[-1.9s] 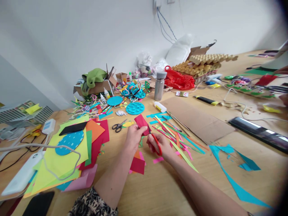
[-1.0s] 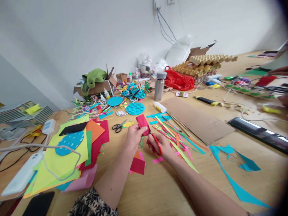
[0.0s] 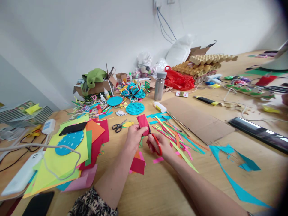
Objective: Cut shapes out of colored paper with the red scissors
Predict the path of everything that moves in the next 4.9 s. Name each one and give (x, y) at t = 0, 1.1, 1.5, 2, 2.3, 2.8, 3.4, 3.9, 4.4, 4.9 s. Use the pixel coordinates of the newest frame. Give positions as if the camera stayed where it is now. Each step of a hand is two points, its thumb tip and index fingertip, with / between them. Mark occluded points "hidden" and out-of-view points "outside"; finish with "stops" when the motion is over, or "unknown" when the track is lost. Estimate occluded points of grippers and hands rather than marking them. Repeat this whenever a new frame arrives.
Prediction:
left hand: (148, 128)/(149, 128) (147, 125)/(143, 126) (148, 126)/(144, 127) (150, 127)/(146, 129) (150, 128)/(147, 130) stops
right hand: (146, 134)/(149, 144) (149, 134)/(148, 146) (150, 133)/(148, 146) (152, 131)/(149, 144) stops

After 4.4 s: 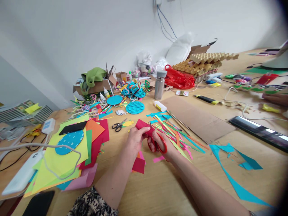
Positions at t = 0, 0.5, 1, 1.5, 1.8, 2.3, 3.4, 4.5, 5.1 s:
right hand: (152, 129)/(150, 143) (151, 129)/(150, 143) (151, 130)/(149, 142) (150, 131)/(149, 143) (150, 131)/(150, 143) (150, 131)/(150, 143) (149, 132)/(148, 144) stops

